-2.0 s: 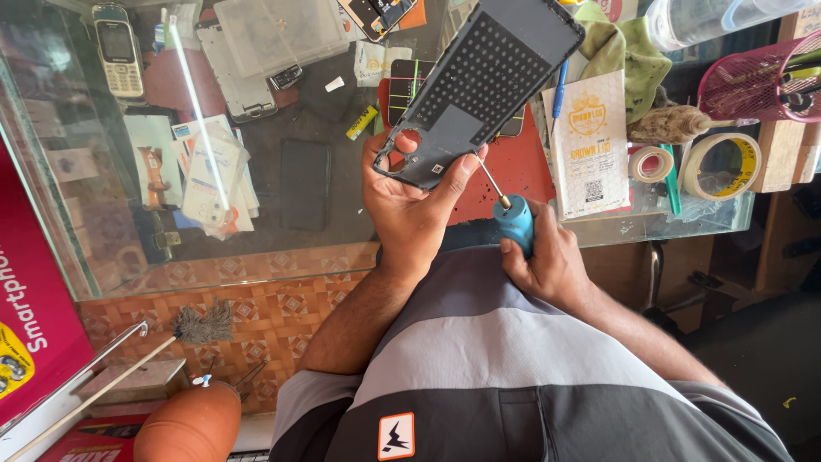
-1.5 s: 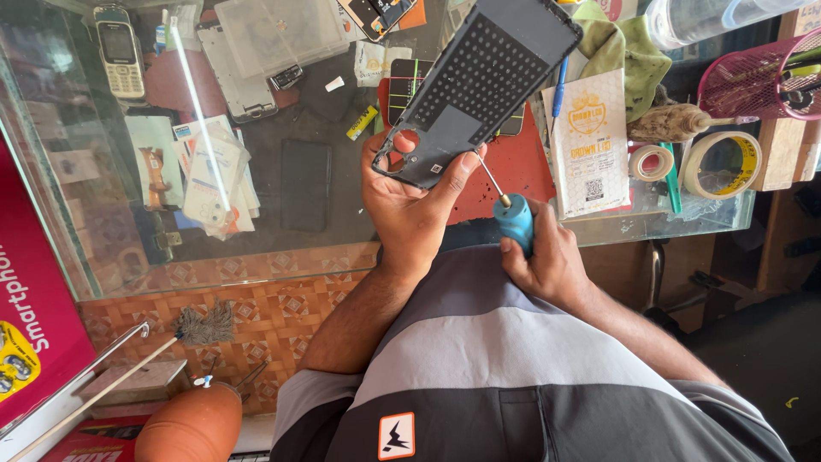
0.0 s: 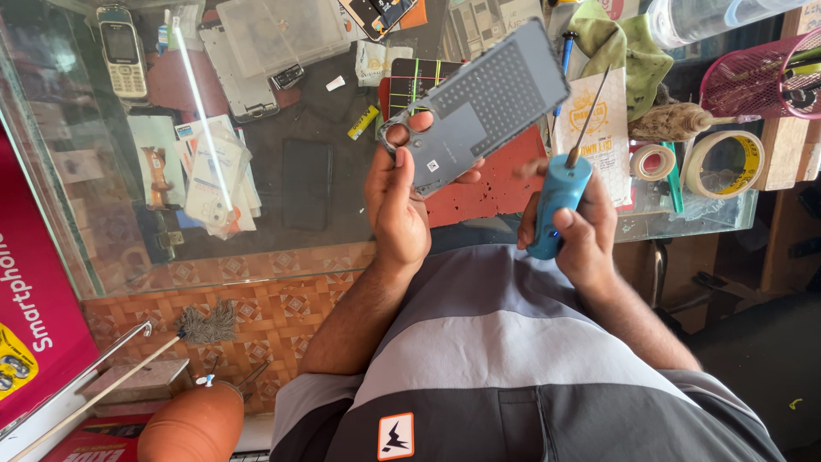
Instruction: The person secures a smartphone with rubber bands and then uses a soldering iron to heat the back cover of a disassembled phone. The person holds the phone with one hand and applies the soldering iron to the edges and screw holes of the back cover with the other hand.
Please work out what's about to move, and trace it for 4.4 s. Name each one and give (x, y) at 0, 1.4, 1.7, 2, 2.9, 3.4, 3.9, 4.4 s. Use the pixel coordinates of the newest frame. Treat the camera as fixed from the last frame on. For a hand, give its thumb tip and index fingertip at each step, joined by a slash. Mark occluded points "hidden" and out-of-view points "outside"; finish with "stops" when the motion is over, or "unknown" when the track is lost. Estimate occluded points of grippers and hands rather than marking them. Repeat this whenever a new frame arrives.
dark gray phone back cover: (477, 110) (487, 148) (486, 150) (490, 152) (495, 147) (493, 145) (485, 140) (489, 139)
blue-handled soldering tool: (562, 190) (498, 201) (502, 203) (505, 205) (499, 208) (496, 205) (488, 211) (485, 205)
left hand: (400, 150)/(426, 121) (432, 146)/(448, 124) (445, 156)/(459, 131) (451, 159)/(467, 132) (456, 161)/(467, 134) (451, 160)/(465, 128) (445, 142)/(454, 120) (449, 158)/(458, 124)
right hand: (564, 214)/(548, 167) (497, 224)/(507, 168) (500, 222)/(515, 170) (497, 224)/(514, 172) (494, 227)/(519, 168) (494, 229)/(514, 166) (503, 229)/(481, 211) (484, 229)/(494, 183)

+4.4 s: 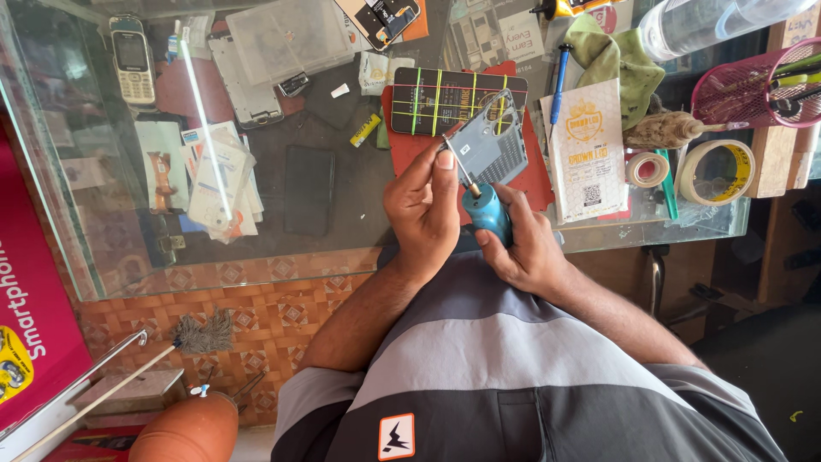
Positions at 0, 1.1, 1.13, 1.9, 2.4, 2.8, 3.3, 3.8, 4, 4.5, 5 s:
dark gray phone back cover: (489, 144) (489, 158) (489, 158) (479, 159) (484, 159) (486, 162) (488, 160) (486, 159) (480, 164) stops
left hand: (450, 161)/(459, 129) (460, 159)/(456, 143) (461, 160)/(456, 143) (455, 139)/(450, 130) (464, 148)/(453, 137) (462, 153)/(451, 143) (467, 158)/(449, 157) (464, 157)/(442, 166) (466, 151)/(444, 135) (469, 156)/(469, 125) (468, 156)/(465, 136)
right hand: (483, 232)/(493, 188) (490, 231)/(511, 186) (490, 231)/(512, 187) (496, 236)/(478, 217) (489, 233)/(491, 201) (489, 233)/(504, 193) (490, 230)/(507, 190) stops

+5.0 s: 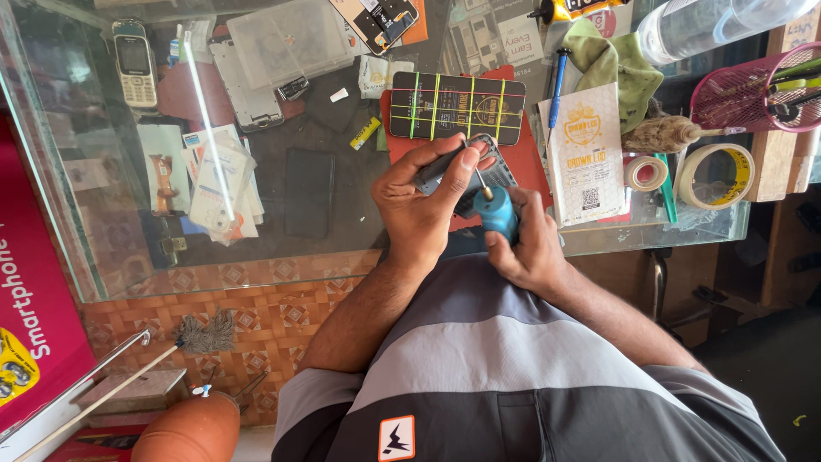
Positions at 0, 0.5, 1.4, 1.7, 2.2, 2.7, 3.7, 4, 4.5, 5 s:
dark gray phone back cover: (482, 171) (489, 168) (497, 160) (497, 161) (494, 164) (494, 166) (501, 164) (503, 163) (509, 149) (528, 135)
left hand: (467, 159)/(464, 139) (465, 156)/(464, 151) (457, 148)/(473, 124) (454, 152)/(467, 126) (464, 154)/(472, 131) (464, 154)/(476, 131) (461, 159)/(471, 130) (462, 158)/(472, 129) (453, 158)/(464, 134) (463, 153)/(455, 146)

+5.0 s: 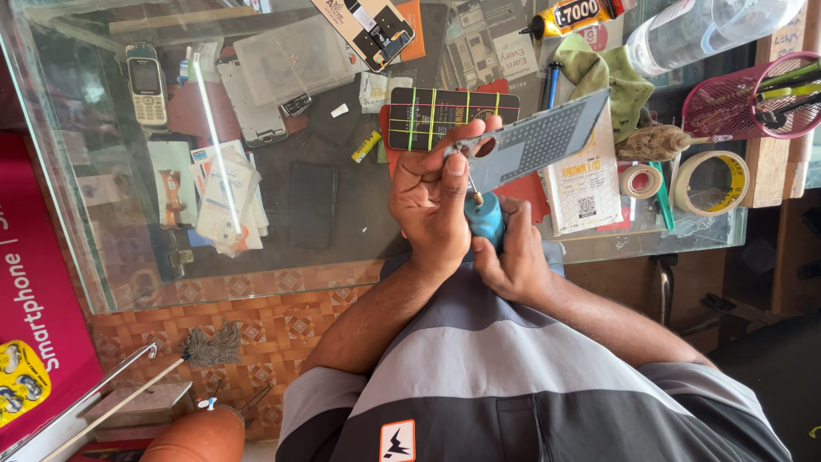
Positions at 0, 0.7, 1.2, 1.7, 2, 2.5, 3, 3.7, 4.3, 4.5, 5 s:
dark gray phone back cover: (520, 145) (518, 142) (515, 136) (515, 114) (487, 126) (506, 136) (514, 149) (497, 153) (494, 153) stops
blue-handled soldering tool: (484, 213) (484, 211) (482, 214) (482, 214) (504, 212) (496, 208) (491, 214) (495, 214) (499, 210) stops
left hand: (458, 163)/(450, 157) (458, 157)/(446, 153) (455, 155)/(442, 154) (445, 151)/(434, 158) (410, 131)/(404, 122) (450, 157)/(451, 125) (458, 156)/(456, 126) (458, 156)/(458, 128) (453, 154)/(451, 126) stops
right hand: (479, 239)/(501, 199) (481, 236)/(496, 200) (478, 239)/(494, 200) (477, 239)/(494, 202) (500, 234)/(515, 194) (495, 229)/(502, 178) (489, 236)/(499, 188) (492, 233)/(507, 187) (494, 226)/(513, 188) (495, 225)/(512, 188) (494, 219)/(514, 183)

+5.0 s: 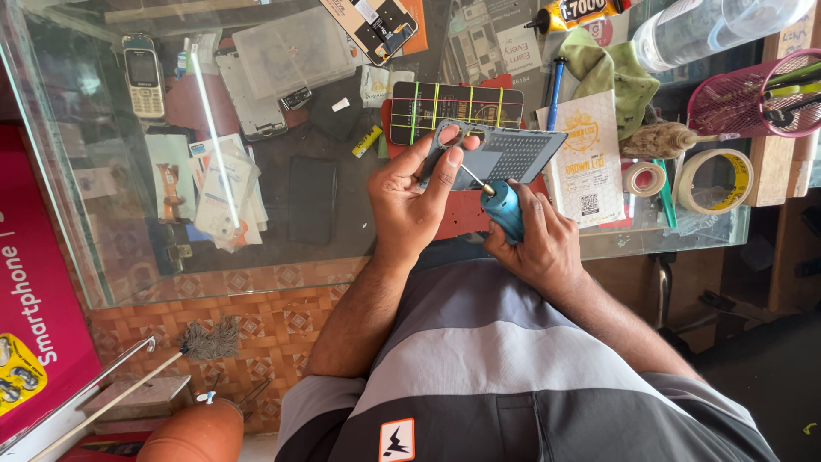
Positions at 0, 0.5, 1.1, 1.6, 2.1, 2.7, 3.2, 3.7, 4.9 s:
dark gray phone back cover: (494, 154) (492, 153) (513, 144) (520, 138) (511, 146) (509, 150) (510, 151) (508, 157) (499, 166)
left hand: (455, 154)/(454, 124) (456, 155)/(455, 122) (461, 158)/(458, 124) (465, 158)/(455, 120) (464, 158)/(456, 124) (463, 157)/(458, 131) (464, 157)/(459, 131) (468, 154)/(474, 135) (466, 155)/(469, 141)
right hand: (496, 218)/(517, 181) (497, 214)/(524, 171) (488, 224)/(512, 175) (483, 229)/(505, 179) (484, 231)/(503, 180) (484, 231)/(504, 181) (485, 232)/(504, 185) (485, 232)/(502, 189) (490, 238)/(499, 199)

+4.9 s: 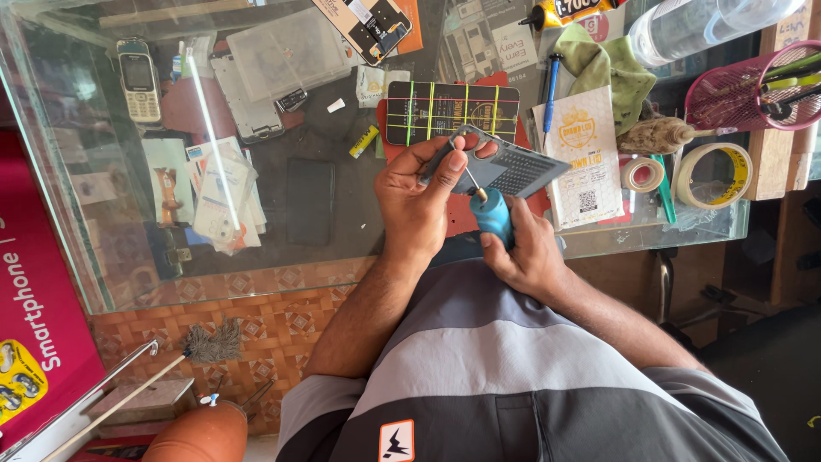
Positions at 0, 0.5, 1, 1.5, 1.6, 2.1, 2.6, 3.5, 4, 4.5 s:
dark gray phone back cover: (494, 166) (498, 164) (491, 161) (495, 161) (495, 161) (493, 159) (486, 153) (498, 145) (497, 152) (494, 153)
blue-handled soldering tool: (490, 212) (492, 212) (493, 210) (493, 210) (493, 210) (492, 210) (492, 208) (492, 209) (505, 205) (506, 205)
left hand: (460, 155)/(463, 141) (460, 155)/(462, 143) (455, 153)/(441, 165) (457, 157)/(442, 165) (457, 156)/(442, 164) (453, 158)/(447, 154) (448, 155)/(435, 147) (453, 155)/(427, 158) stops
right hand: (487, 237)/(497, 198) (489, 236)/(500, 196) (489, 233)/(503, 193) (489, 234)/(502, 195) (489, 234)/(502, 195) (488, 234)/(498, 195) (489, 232)/(499, 195) (489, 232)/(503, 197) (499, 222)/(519, 186) (500, 224)/(518, 186)

